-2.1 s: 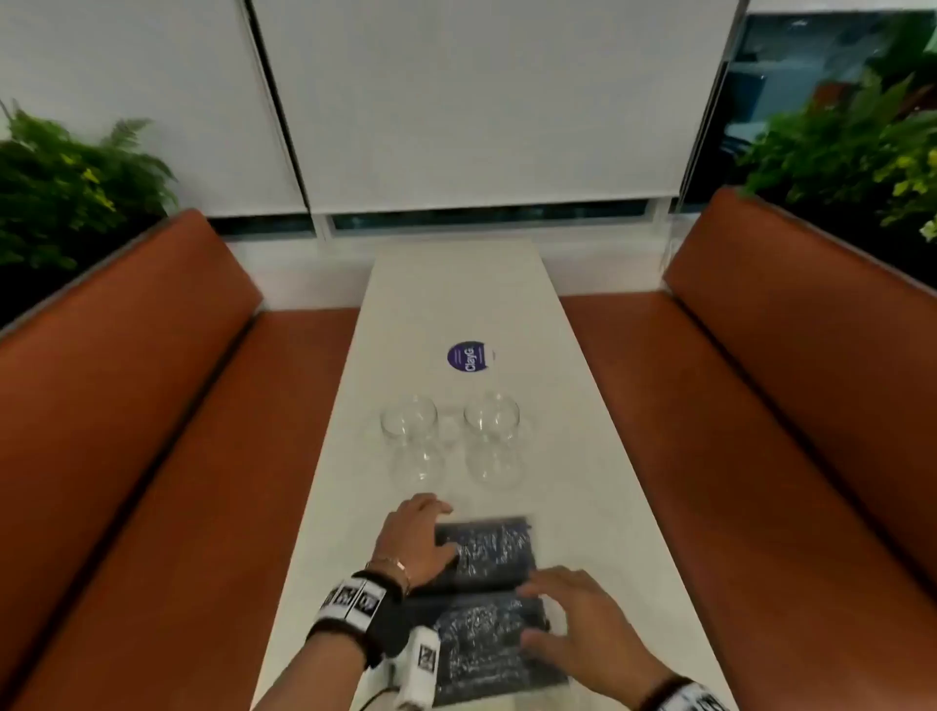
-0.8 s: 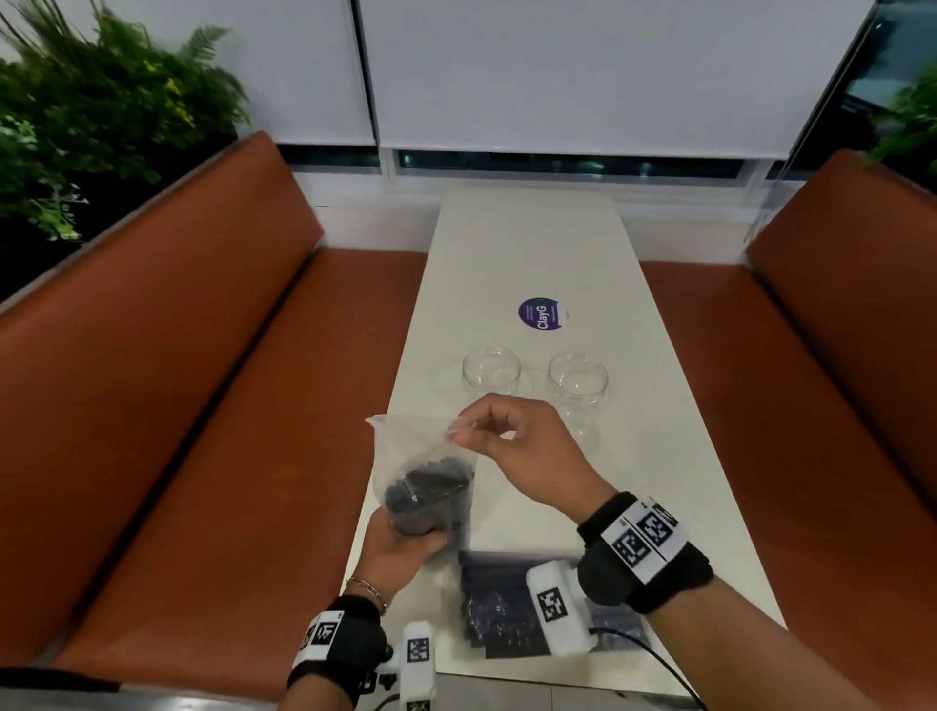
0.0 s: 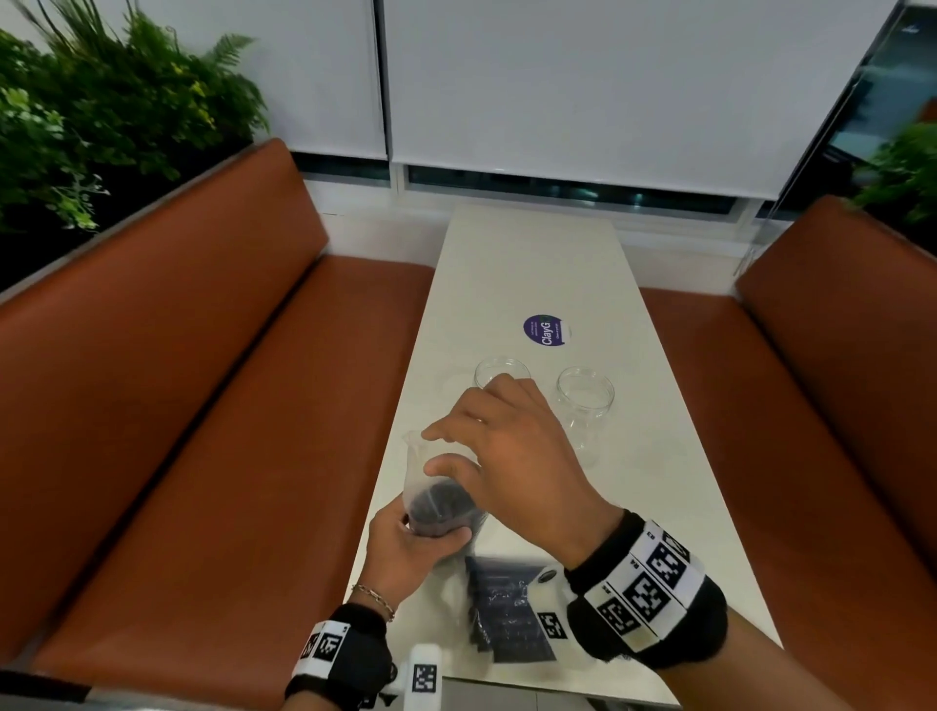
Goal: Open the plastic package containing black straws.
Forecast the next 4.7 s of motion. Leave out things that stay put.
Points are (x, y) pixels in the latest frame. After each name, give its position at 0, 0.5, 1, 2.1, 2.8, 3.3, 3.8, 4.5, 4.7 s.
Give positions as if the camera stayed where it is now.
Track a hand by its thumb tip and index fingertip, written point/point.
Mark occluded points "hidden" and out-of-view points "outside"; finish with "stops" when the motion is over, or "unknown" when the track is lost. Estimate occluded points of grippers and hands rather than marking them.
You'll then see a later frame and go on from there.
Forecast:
narrow clear plastic bag: (438, 495) (429, 505) (424, 483) (431, 479) (437, 479) (415, 456) (451, 366) (456, 327) (450, 308)
bundle of thin black straws: (442, 509) (431, 511) (424, 492) (433, 485) (437, 470) (409, 447) (457, 366) (460, 346) (465, 342)
left hand: (467, 536)/(448, 511) (469, 539)/(434, 531) (475, 533)/(443, 453) (465, 548)/(448, 489) (479, 487)/(455, 478) (458, 476)/(443, 475) (442, 407)/(429, 378) (435, 332)/(450, 271) (435, 270)/(425, 227)
right hand: (431, 466)/(433, 439) (438, 490)/(439, 480) (442, 523)/(458, 515) (413, 522)/(424, 483) (436, 488)/(435, 495) (440, 526)/(444, 461) (477, 405)/(481, 304) (478, 397)/(497, 376) (475, 397)/(495, 373)

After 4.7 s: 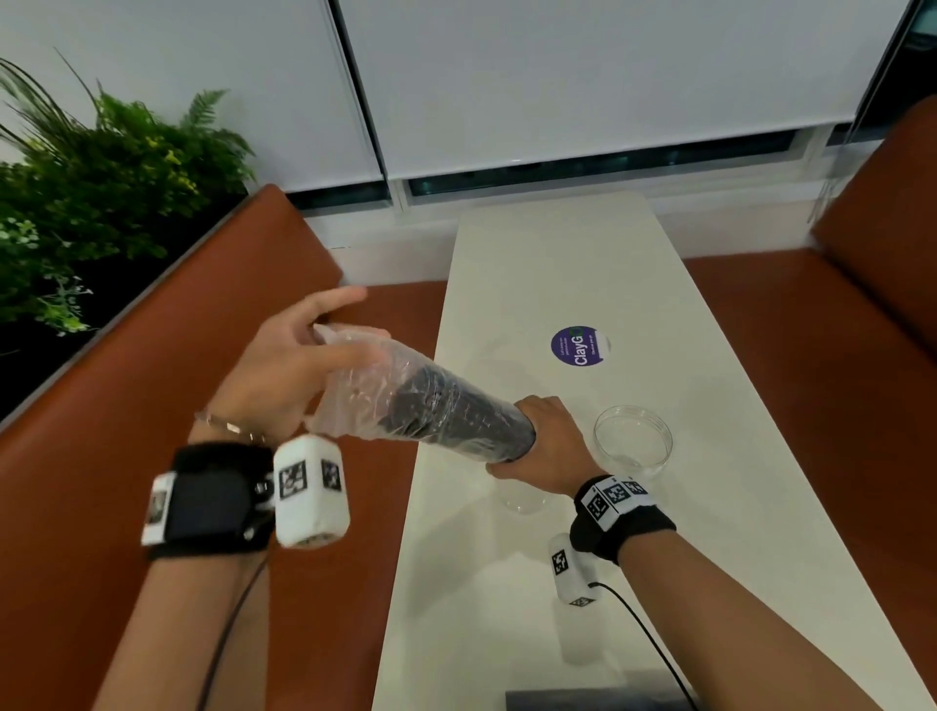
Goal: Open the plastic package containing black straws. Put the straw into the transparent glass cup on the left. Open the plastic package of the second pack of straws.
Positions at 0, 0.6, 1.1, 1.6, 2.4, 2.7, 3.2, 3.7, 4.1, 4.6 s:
narrow clear plastic bag: (417, 399) (480, 377) (441, 290) (401, 492) (578, 606) (579, 589) stops
bundle of thin black straws: (461, 415) (495, 414) (510, 441) (520, 448) stops
wide clear plastic zip bag: (593, 701) (593, 701) (593, 701) (593, 701) (593, 701) (593, 701) outside outside outside outside
bundle of thick black straws: (593, 701) (593, 701) (593, 701) (593, 701) (593, 701) (593, 701) outside outside outside outside
left hand: (387, 355)/(373, 293) (457, 311)/(436, 327) (411, 180)/(340, 244) (281, 508)/(315, 510) (442, 566)/(451, 571) (466, 561)/(426, 552) outside outside outside outside
right hand: (489, 473)/(511, 435) (484, 477)/(506, 428) (482, 479)/(521, 401) (579, 473)/(542, 433) (713, 569)/(718, 612) (707, 554)/(757, 550) outside outside outside outside

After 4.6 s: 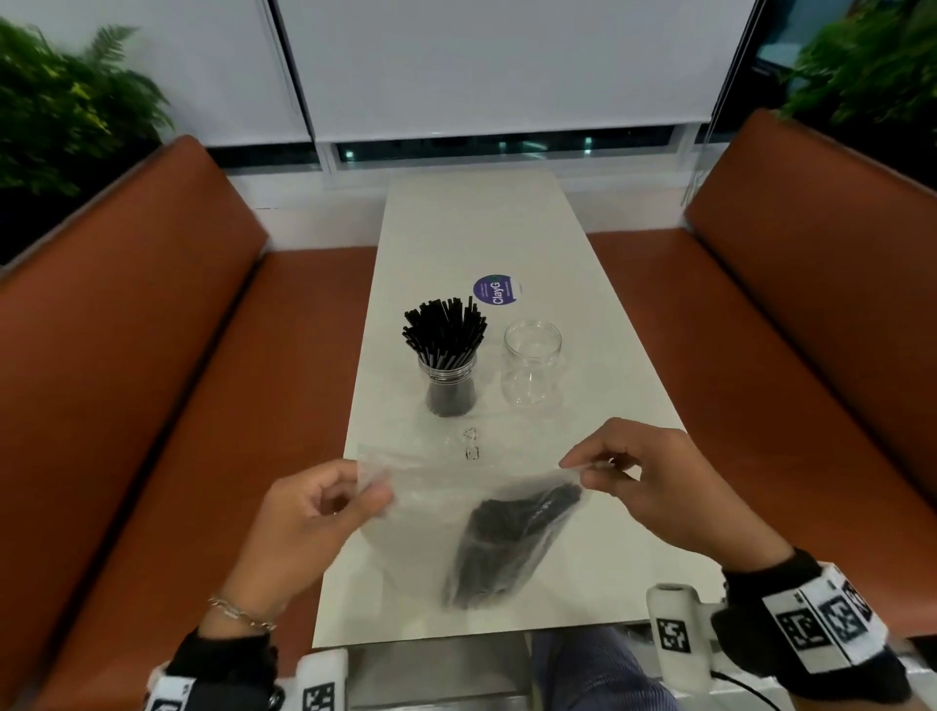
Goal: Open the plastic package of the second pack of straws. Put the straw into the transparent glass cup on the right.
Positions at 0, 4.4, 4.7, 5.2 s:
wide clear plastic zip bag: (468, 528) (466, 521) (415, 485) (438, 420)
bundle of thick black straws: (505, 542) (492, 485) (457, 444) (508, 386)
left hand: (391, 494)/(391, 483) (533, 542)/(506, 508) (478, 504)/(457, 502) (511, 442)/(489, 433)
right hand: (585, 479)/(568, 470) (501, 572)/(489, 460) (533, 394)/(556, 331) (530, 384)/(539, 328)

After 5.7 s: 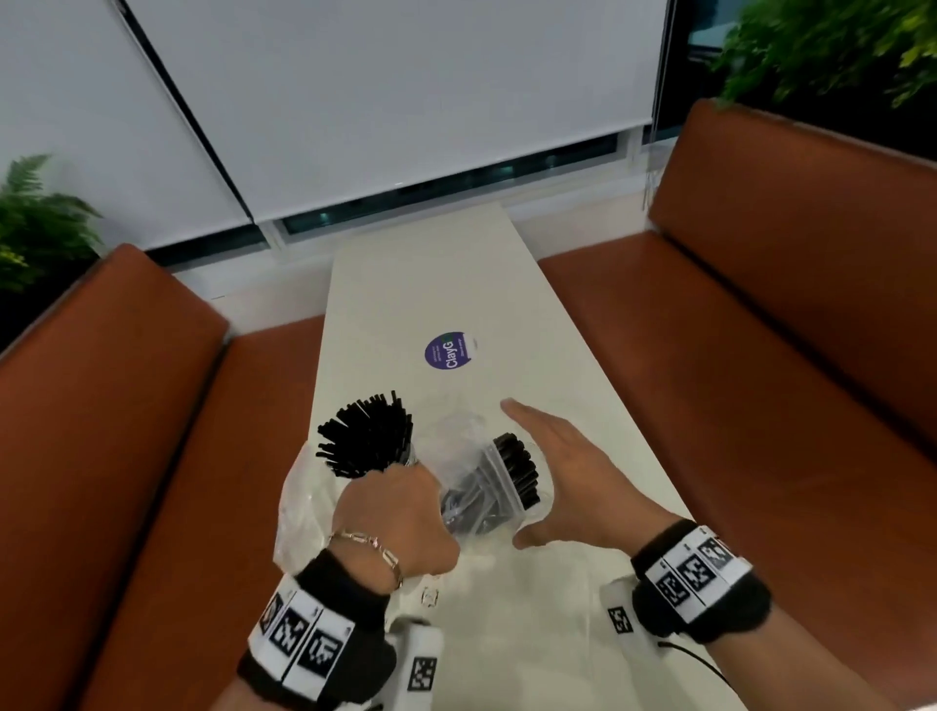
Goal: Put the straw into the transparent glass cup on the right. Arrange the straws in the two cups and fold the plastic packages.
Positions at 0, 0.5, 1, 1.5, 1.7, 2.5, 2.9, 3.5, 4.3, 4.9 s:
wide clear plastic zip bag: (439, 491) (494, 461) (444, 393) (523, 464) (505, 404) (301, 428) (394, 566) (465, 660) (478, 651) (498, 665)
bundle of thick black straws: (490, 487) (508, 471) (505, 466) stops
transparent glass cup: (534, 498) (521, 504) (525, 513) (528, 522) (520, 521) (512, 495) stops
left hand: (436, 559)/(424, 540) (452, 519)/(455, 485) (525, 450)/(523, 432) (597, 385)/(545, 263) (510, 447)/(444, 378) (93, 529)/(224, 511) (218, 677)/(237, 706) outside (304, 612)/(321, 625) (330, 682)/(342, 683)
right hand: (513, 544)/(505, 404) (504, 537)/(498, 453) (488, 516)/(501, 471) (497, 520)/(504, 477) (492, 534)/(501, 473) (421, 594)/(435, 472) (456, 701)/(445, 697) (524, 698)/outside (527, 591)/(519, 600) (574, 599)/(564, 605)

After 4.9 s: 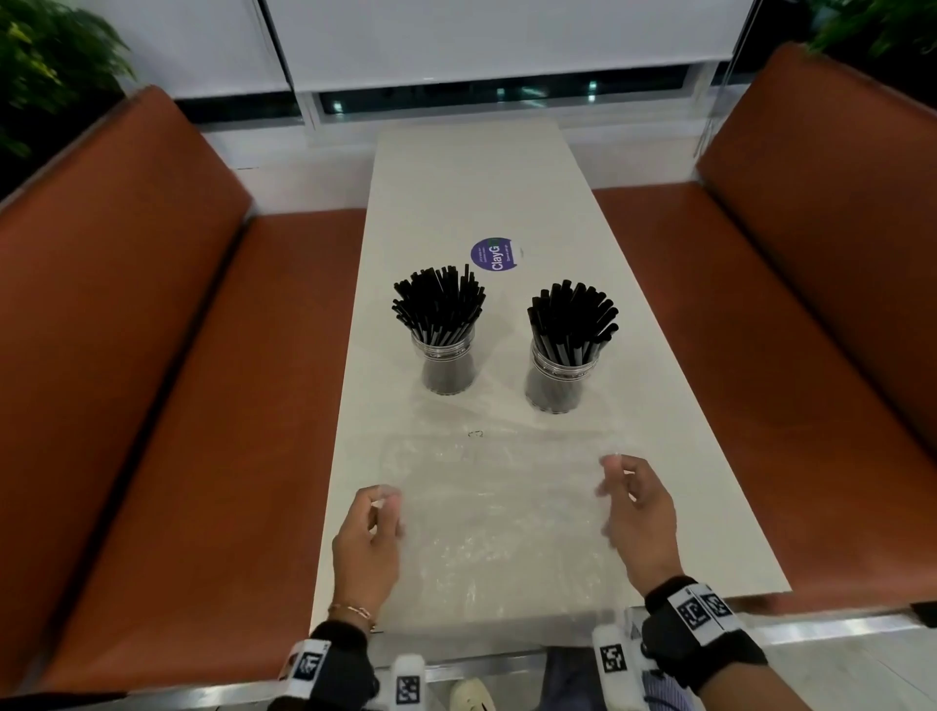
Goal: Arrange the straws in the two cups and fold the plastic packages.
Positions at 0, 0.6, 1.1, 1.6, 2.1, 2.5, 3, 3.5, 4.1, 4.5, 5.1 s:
bundle of thin black straws: (442, 320) (442, 320) (442, 320) (442, 320) (442, 320) (442, 320) (442, 320) (442, 320) (442, 320) (442, 320) (420, 305)
wide clear plastic zip bag: (501, 531) (503, 509) stops
bundle of thick black straws: (568, 336) (568, 336) (568, 336) (558, 306) (539, 296) (541, 297) (533, 300) (533, 301) (544, 298) stops
transparent glass cup: (558, 380) (558, 380) (558, 380) (554, 363) (541, 344) (539, 343) (539, 341) (538, 338) stops
left hand: (392, 496)/(401, 499) (405, 448)/(389, 450) (468, 477)/(442, 445) (563, 331)/(571, 334) (567, 350)/(526, 308) (566, 348)/(523, 302) (565, 352)/(521, 308) (566, 351)/(521, 305) (540, 396)/(501, 346) (464, 377)/(402, 325) (458, 362)/(440, 332)
right hand: (616, 457)/(604, 463) (584, 495)/(604, 450) (580, 459)/(611, 407) (504, 336)/(591, 266) (520, 291)/(527, 262) (527, 294)/(531, 257) (512, 280)/(513, 268) (514, 281)/(512, 265) (512, 269)/(519, 238) (432, 349)/(449, 251) (395, 309)/(402, 271)

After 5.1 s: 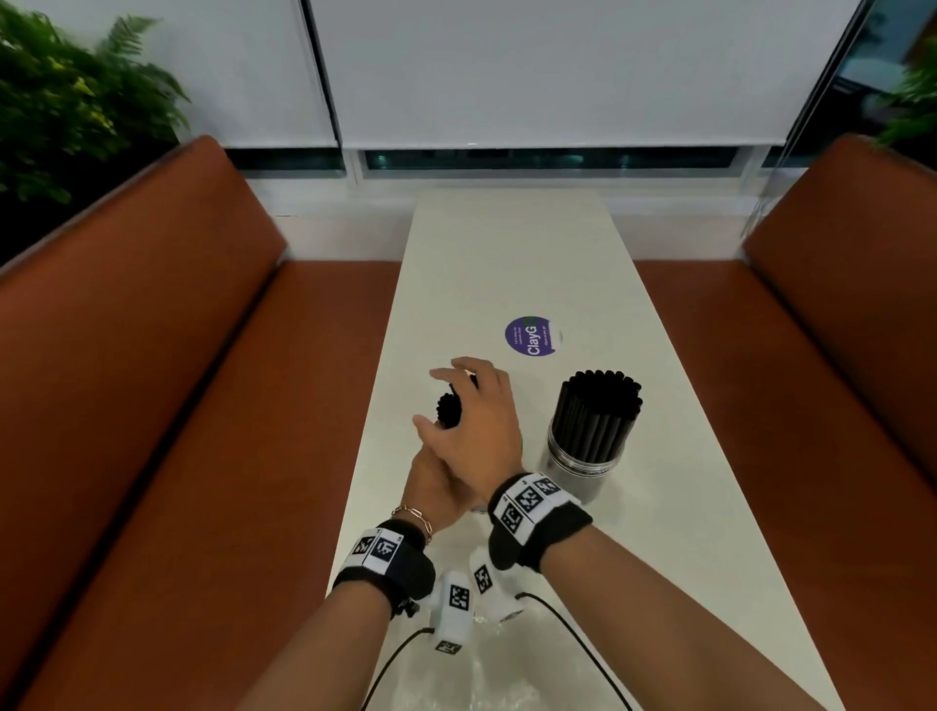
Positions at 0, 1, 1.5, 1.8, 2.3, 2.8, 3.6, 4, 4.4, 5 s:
narrow clear plastic bag: hidden hidden hidden hidden hidden (510, 603) (510, 603) (525, 621) (522, 613) (529, 603)
bundle of thin black straws: (449, 412) (466, 445) (467, 439) (468, 435) (474, 427) (487, 424) stops
wide clear plastic zip bag: (490, 652) (490, 652) (490, 652) (490, 652) (490, 652) (490, 652) (515, 642) (518, 640) (516, 635) (531, 618)
left hand: (486, 479)/(468, 437) (496, 482)/(464, 432) (495, 470)/(464, 422) (496, 469)/(465, 420) (501, 488)/(450, 413) (424, 558)/(369, 512) (428, 618)/(376, 605) (444, 626)/(411, 641) (420, 614)/(406, 654) (435, 616)/(413, 652)
right hand: (421, 421)/(433, 375) (445, 373)/(468, 389) (448, 361)/(469, 380) (445, 356)/(469, 374) (438, 331)/(460, 340) (593, 520)/(603, 514) (611, 678)/(635, 665) (632, 641)/(626, 641) (624, 632)/(638, 660) (639, 623)/(641, 622)

